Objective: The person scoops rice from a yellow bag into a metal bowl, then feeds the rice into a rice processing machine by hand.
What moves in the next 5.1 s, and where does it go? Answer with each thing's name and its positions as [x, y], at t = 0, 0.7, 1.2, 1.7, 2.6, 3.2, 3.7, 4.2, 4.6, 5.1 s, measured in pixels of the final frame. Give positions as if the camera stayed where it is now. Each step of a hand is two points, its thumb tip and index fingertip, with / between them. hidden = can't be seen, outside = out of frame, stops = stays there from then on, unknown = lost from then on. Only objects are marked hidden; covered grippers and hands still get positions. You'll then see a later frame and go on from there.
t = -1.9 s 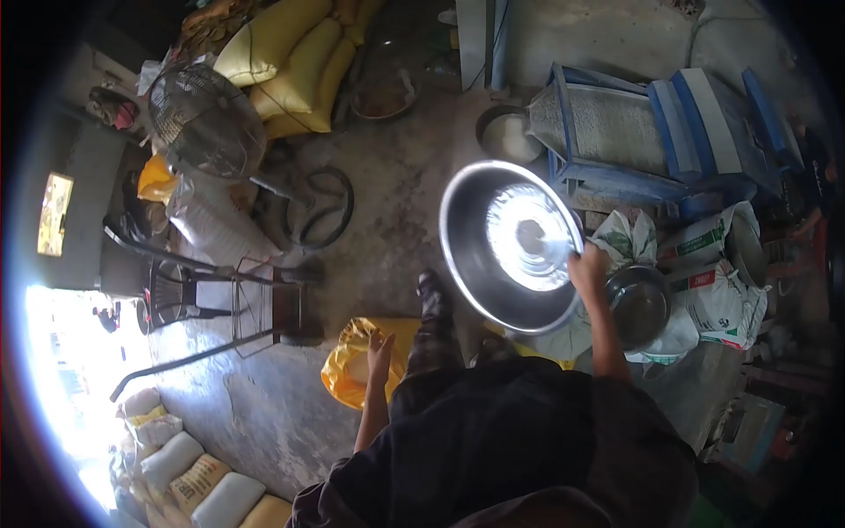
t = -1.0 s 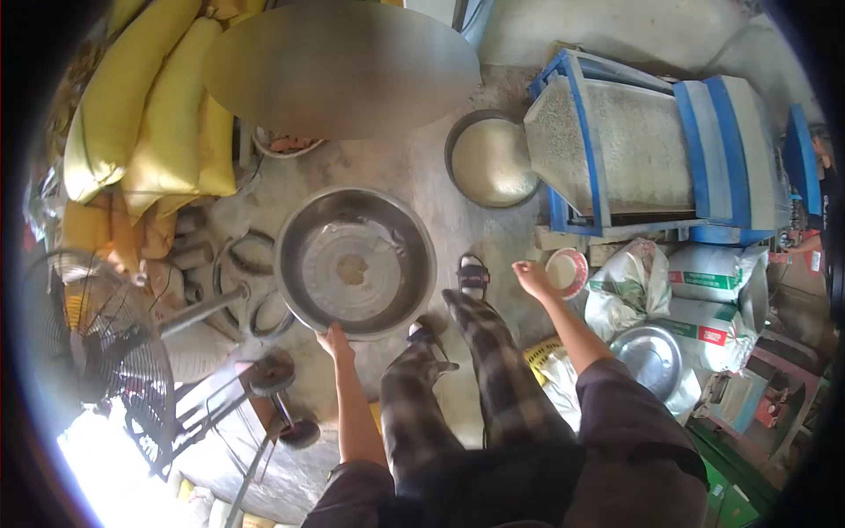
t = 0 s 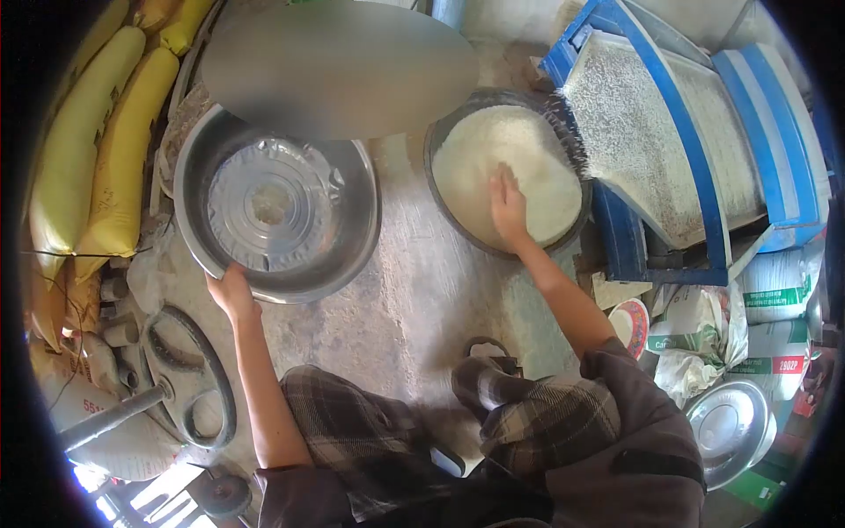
large stainless steel basin: [276, 201] [256, 200] [259, 200] [266, 192] [409, 45] [524, 106] [531, 162] [527, 168] [534, 178] [511, 173]
dark plastic basin of rice: [508, 173] [508, 173] [508, 173] [508, 173] [517, 177] [531, 204] [507, 227] [481, 251] [428, 211] [408, 199]
left hand: [235, 267]/[221, 249] [224, 287]/[213, 276] [221, 289]/[210, 281] [225, 284]/[214, 274] [286, 40]/[291, 22] [412, 91]/[411, 73] [425, 193]/[414, 180] [437, 196]/[425, 186] [458, 197]/[445, 175] [467, 184]/[455, 152]
right hand: [501, 177]/[507, 165] [504, 143]/[514, 136] [473, 136]/[483, 120] [463, 158]/[469, 136] [564, 245]/[563, 260] [579, 250]/[569, 251] [563, 223]/[557, 220] [520, 258]/[519, 247] [518, 249]/[522, 239] [466, 255]/[460, 248]

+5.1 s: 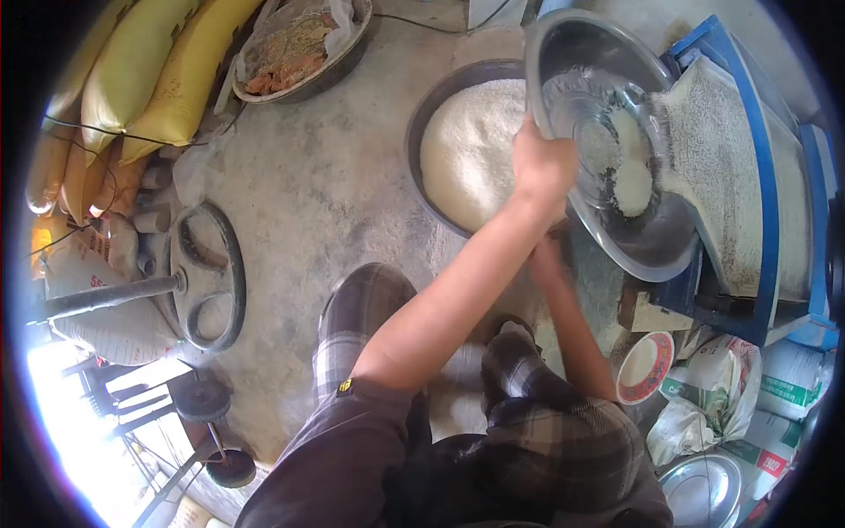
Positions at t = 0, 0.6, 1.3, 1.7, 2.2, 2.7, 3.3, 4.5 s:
large stainless steel basin: [610, 145] [588, 154] [578, 153] [591, 149] stops
dark plastic basin of rice: [488, 152] [395, 161] [381, 174] [378, 174] [375, 198] [325, 400] hidden hidden
left hand: [560, 146]/[554, 113] [532, 167]/[524, 136] [524, 177]/[517, 166] [279, 152]/[267, 159] [303, 223]/[299, 232] [252, 423]/[253, 431] unknown
right hand: [528, 227]/[524, 220] [428, 225]/[427, 226] [413, 235]/[411, 246] [449, 175]/[470, 162] [446, 155]/[463, 158] [420, 338]/[452, 348] unknown

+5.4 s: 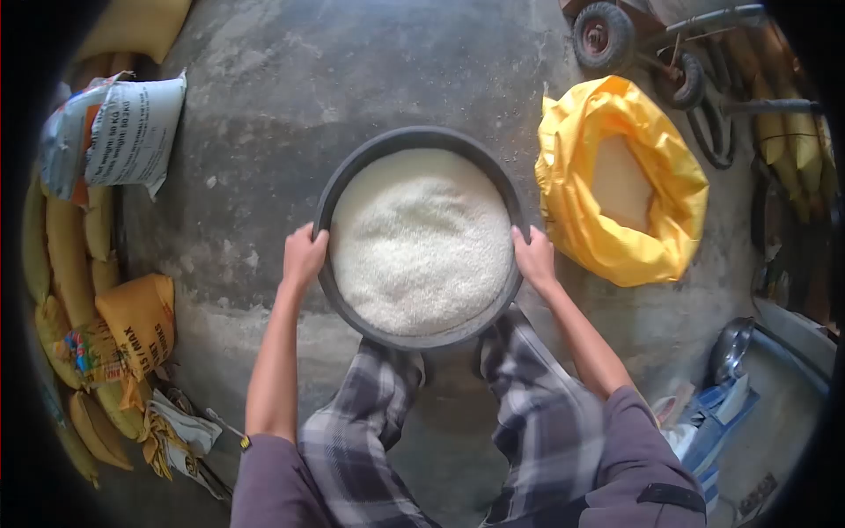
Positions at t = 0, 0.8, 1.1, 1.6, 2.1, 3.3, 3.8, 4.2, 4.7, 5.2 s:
dark plastic basin of rice: [421, 238] [452, 193] stops
left hand: [321, 233]/[318, 238] [442, 149]/[439, 131] [429, 156]/[445, 149] [428, 183]/[449, 176] [524, 142]/[556, 144] [428, 174]/[450, 162] [468, 156]/[500, 144] [622, 157]/[624, 155] [424, 165]/[429, 157] [438, 201]/[454, 195]
right hand: [517, 229]/[522, 234] [465, 136]/[464, 133] [465, 149]/[454, 144] [482, 175]/[463, 173] [596, 152]/[575, 143] [483, 163]/[464, 155] [542, 152]/[519, 142] [653, 172]/[659, 174] [468, 157]/[464, 154] [480, 194]/[466, 187]

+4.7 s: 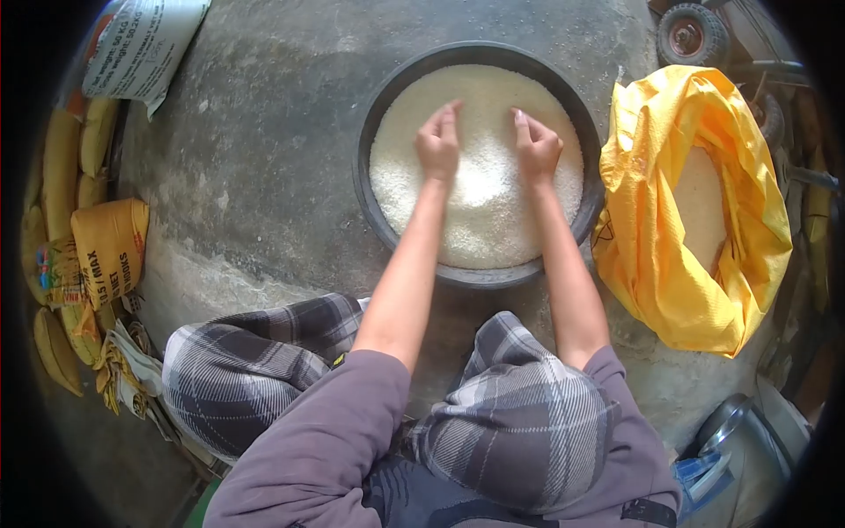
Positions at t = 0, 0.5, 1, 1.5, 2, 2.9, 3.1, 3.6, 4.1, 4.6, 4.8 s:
left hand: [450, 111]/[460, 105] [459, 165]/[483, 163] [457, 149]/[492, 143] [482, 120]/[530, 118] [768, 172]/[757, 164] [456, 127]/[490, 127] [458, 124]/[493, 123] [744, 103]/[762, 141] [664, 156]/[677, 133] [429, 132]/[444, 89] [386, 105]/[398, 57]
right hand: [513, 116]/[509, 113] [521, 168]/[503, 155] [551, 157]/[517, 139] [598, 145]/[560, 118] [758, 204]/[752, 198] [531, 137]/[504, 124] [536, 135]/[507, 117] [776, 176]/[757, 134] [721, 217]/[725, 223] [524, 342]/[534, 336] [521, 345]/[536, 349]

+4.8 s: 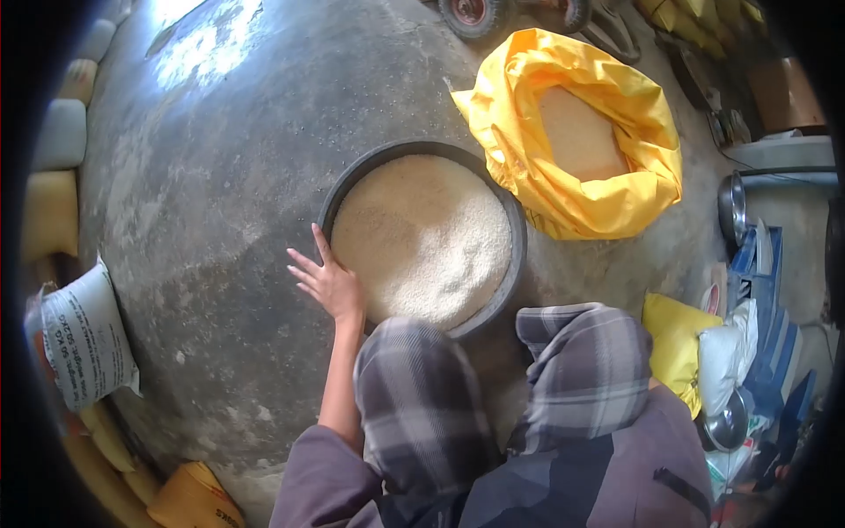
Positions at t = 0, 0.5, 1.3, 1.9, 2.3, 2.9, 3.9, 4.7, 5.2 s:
black slide sandal: hidden hidden hidden hidden [402, 419] [532, 409] [555, 418] [546, 409] hidden
left hand: [332, 264]/[314, 227] [331, 274]/[312, 227] [337, 295]/[310, 265] [348, 386]/[325, 386] [390, 419]/[362, 422] [383, 450]/[368, 453] [543, 447]/[541, 442] [516, 476]/[516, 470] [472, 483]/[471, 479]
right hand: [547, 321]/[558, 314] [629, 338]/[635, 338] [579, 307]/[582, 300] [485, 215]/[483, 206] [511, 287]/[506, 281] [548, 386]/[544, 381] [580, 408]/[576, 408] [573, 341]/[570, 337] [582, 281]/[580, 273]

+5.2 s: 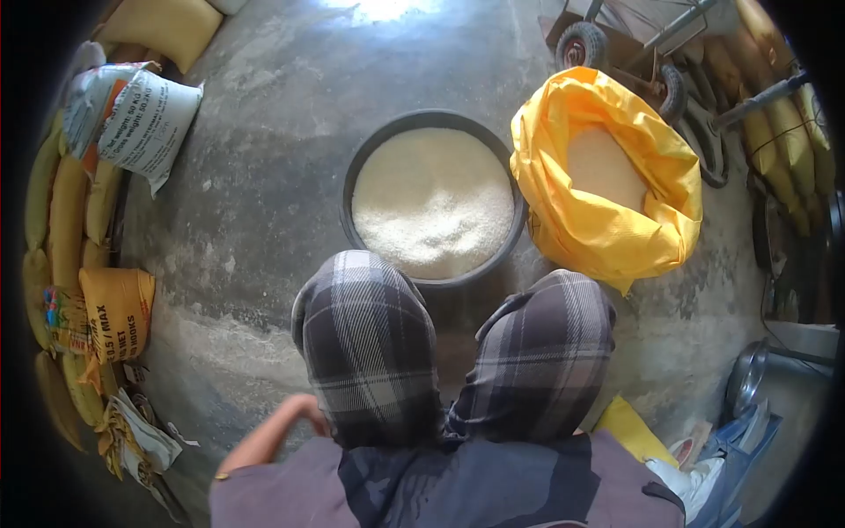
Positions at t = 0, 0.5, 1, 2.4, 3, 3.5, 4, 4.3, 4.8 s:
left hand: [327, 423]/[331, 424] [341, 273]/[343, 270] [419, 208]/[426, 199] [430, 193]/[437, 186] [425, 172]/[443, 164] [582, 129]/[587, 118] [420, 170]/[427, 163] [410, 185]/[433, 181] [561, 95]/[584, 110]
right hand: [553, 316]/[557, 311] [548, 294]/[555, 294] [456, 205]/[451, 201] [465, 182]/[459, 181] [475, 163]/[454, 162] [625, 141]/[632, 148] [438, 170]/[431, 165] [458, 176]/[441, 175] [607, 113]/[589, 105]

